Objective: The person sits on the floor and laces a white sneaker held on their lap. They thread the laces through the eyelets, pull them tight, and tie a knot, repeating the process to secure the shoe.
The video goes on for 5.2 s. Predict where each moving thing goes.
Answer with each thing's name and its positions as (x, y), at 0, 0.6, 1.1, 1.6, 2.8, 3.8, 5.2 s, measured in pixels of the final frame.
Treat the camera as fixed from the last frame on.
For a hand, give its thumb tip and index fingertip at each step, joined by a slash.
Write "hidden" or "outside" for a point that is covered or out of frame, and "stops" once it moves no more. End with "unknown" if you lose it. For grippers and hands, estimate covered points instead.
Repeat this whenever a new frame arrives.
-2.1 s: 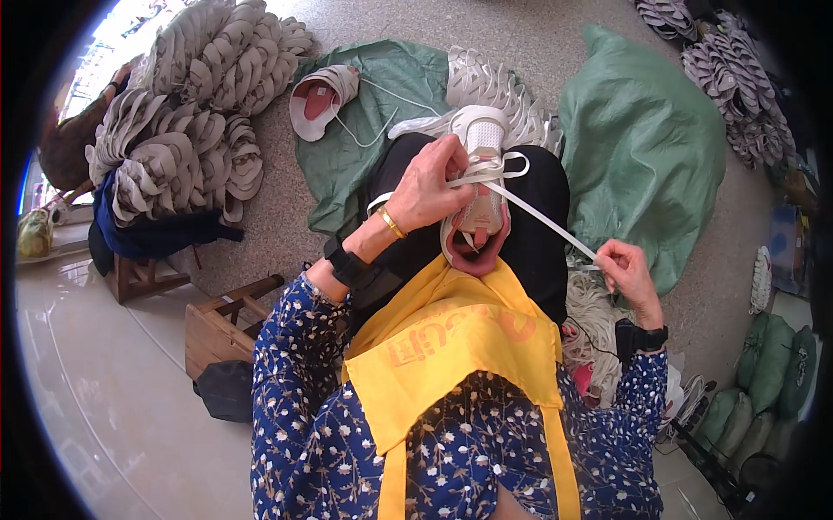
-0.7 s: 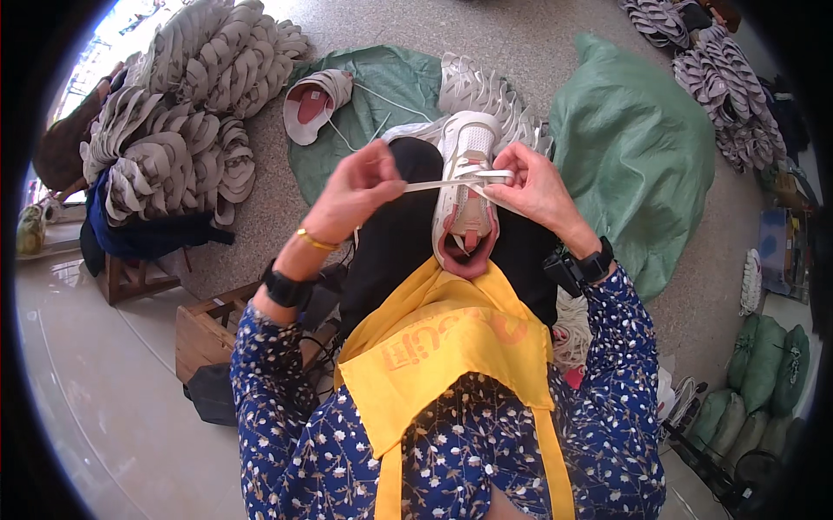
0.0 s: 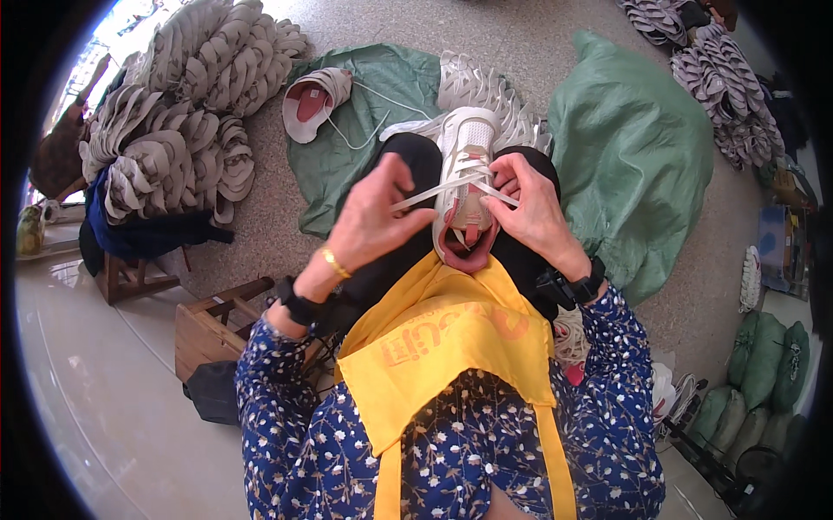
left hand: (431, 213)/(407, 183) (441, 184)/(431, 171) (459, 196)/(441, 171) (444, 178)/(442, 165) (235, 218)/(231, 217) (212, 128)/(210, 129) (434, 188)/(421, 183)
right hand: (489, 196)/(498, 171) (492, 192)/(501, 179) (491, 195)/(501, 180) (518, 186)/(517, 176) (647, 237)/(646, 230) (649, 209)/(644, 207) (498, 181)/(494, 169)

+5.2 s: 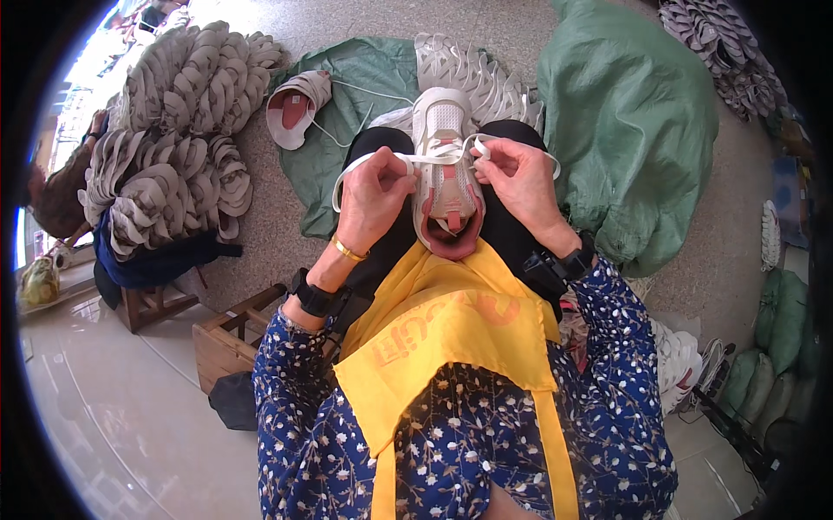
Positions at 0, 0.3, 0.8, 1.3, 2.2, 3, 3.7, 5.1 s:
white and pink sneaker: (446, 173) (448, 174) (451, 174) (451, 174) (450, 174) (448, 172) (455, 168) (451, 156)
left hand: (413, 178)/(399, 176) (409, 177)/(398, 176) (413, 165)/(402, 169) (413, 168)/(403, 169) (422, 168)/(413, 166) (432, 186)/(417, 170) (428, 182)/(419, 164) (429, 180)/(425, 160)
right hand: (480, 161)/(475, 149) (484, 161)/(479, 155) (473, 161)/(472, 153) (474, 163)/(473, 153) (473, 159)/(473, 153) (473, 180)/(482, 167) (486, 168)/(486, 159) (440, 175)/(438, 164)

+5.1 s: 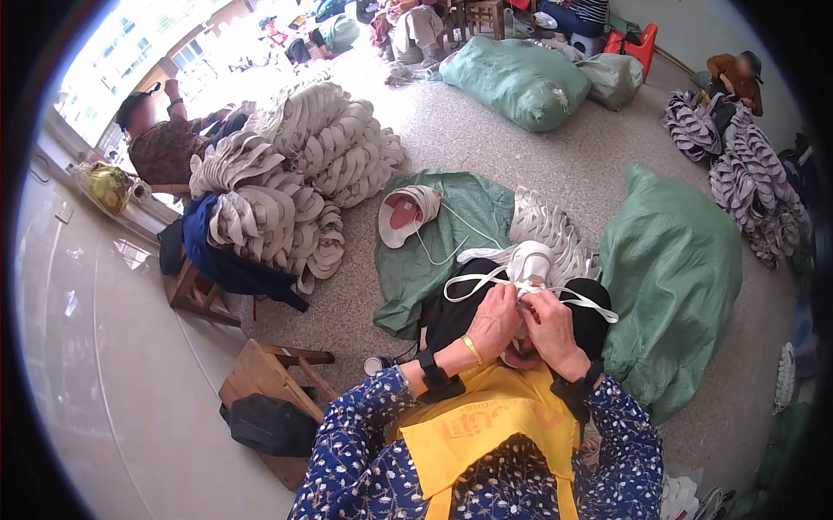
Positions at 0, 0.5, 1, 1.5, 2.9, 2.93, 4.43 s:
flat white shoelace: (527, 286) (527, 286) (530, 293) (539, 295) (544, 290) (543, 289) (533, 303)
left hand: (512, 311)/(513, 296) (512, 309)/(514, 296) (509, 307)/(513, 283) (513, 299)/(508, 294) (545, 289)/(541, 292) (544, 285)/(540, 290) (518, 298)/(509, 299)
right hand: (523, 309)/(524, 301) (522, 304)/(524, 301) (551, 316)/(552, 318) (582, 295)/(583, 302) (591, 266)/(587, 273) (594, 265)/(590, 272) (555, 321)/(556, 314)

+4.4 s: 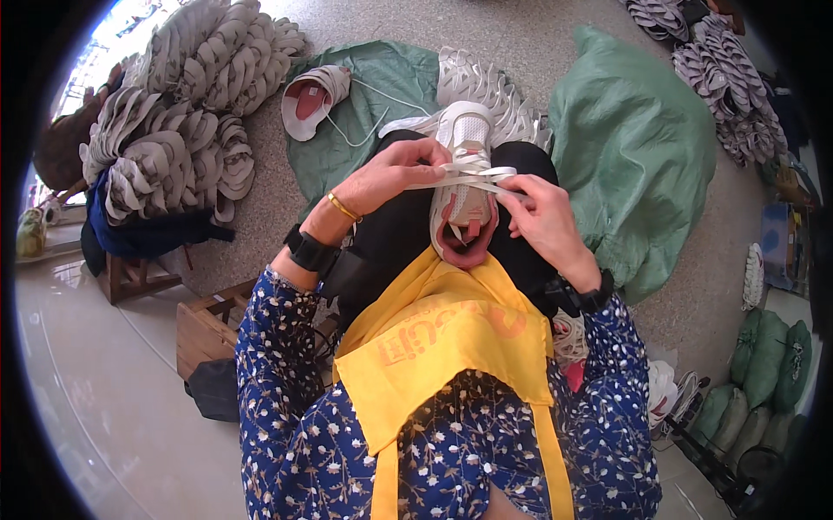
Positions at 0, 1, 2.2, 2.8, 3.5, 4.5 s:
left hand: (447, 172)/(435, 176) (458, 186)/(447, 167) (436, 217)/(412, 186) (441, 198)/(440, 180) (461, 136)/(461, 125) (389, 160)/(370, 161)
right hand: (501, 196)/(501, 188) (571, 228)/(569, 225) (493, 196)/(496, 170) (493, 199)/(499, 176) (508, 206)/(513, 211) (557, 223)/(548, 219)

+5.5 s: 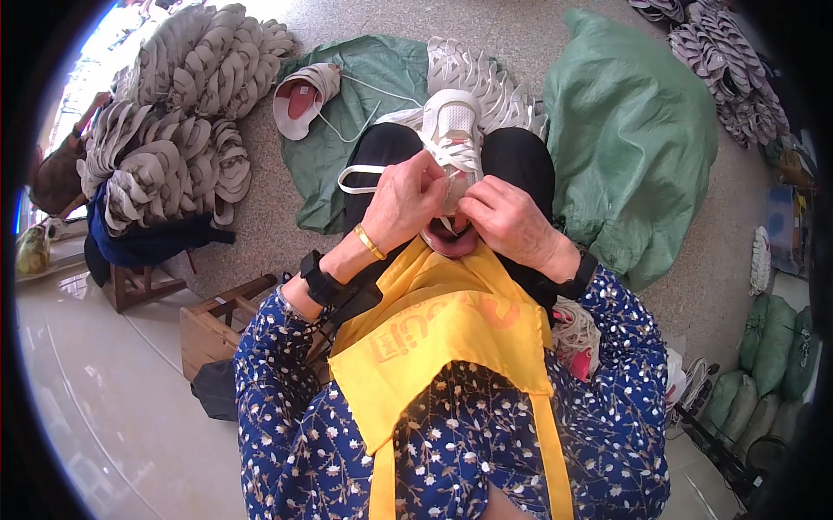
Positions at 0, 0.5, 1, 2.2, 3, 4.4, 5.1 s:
left hand: (440, 180)/(435, 182) (440, 173)/(434, 176) (442, 178)/(437, 178) (457, 169)/(458, 159) (457, 164)/(444, 161) (459, 166)/(435, 162) (465, 166)/(438, 156)
right hand: (470, 222)/(470, 214) (468, 226)/(470, 216) (480, 217)/(474, 210) (478, 214)/(474, 209) (482, 173)/(481, 166) (484, 164)/(487, 157) (486, 158)/(483, 147)

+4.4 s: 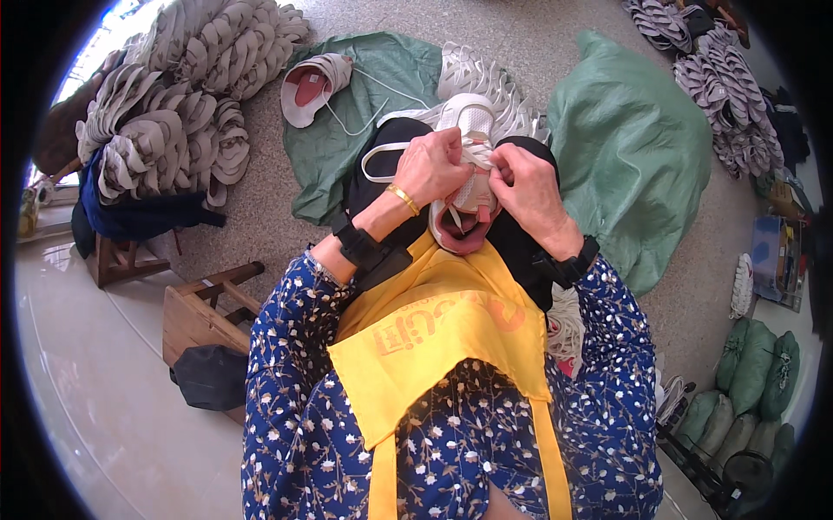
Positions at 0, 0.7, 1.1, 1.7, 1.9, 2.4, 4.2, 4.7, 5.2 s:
left hand: (470, 168)/(447, 161) (476, 168)/(451, 156) (481, 169)/(450, 157) (481, 165)/(454, 157) (481, 165)/(455, 157) (471, 162)/(452, 156) (402, 132)/(403, 126) (447, 163)/(448, 151) (459, 149)/(459, 141)
right hand: (495, 168)/(498, 162) (497, 162)/(495, 152) (497, 157)/(495, 153) (492, 156)/(494, 153) (497, 155)/(500, 152) (497, 164)/(493, 159) (557, 133)/(550, 130) (670, 215)/(665, 203) (602, 210)/(601, 199)

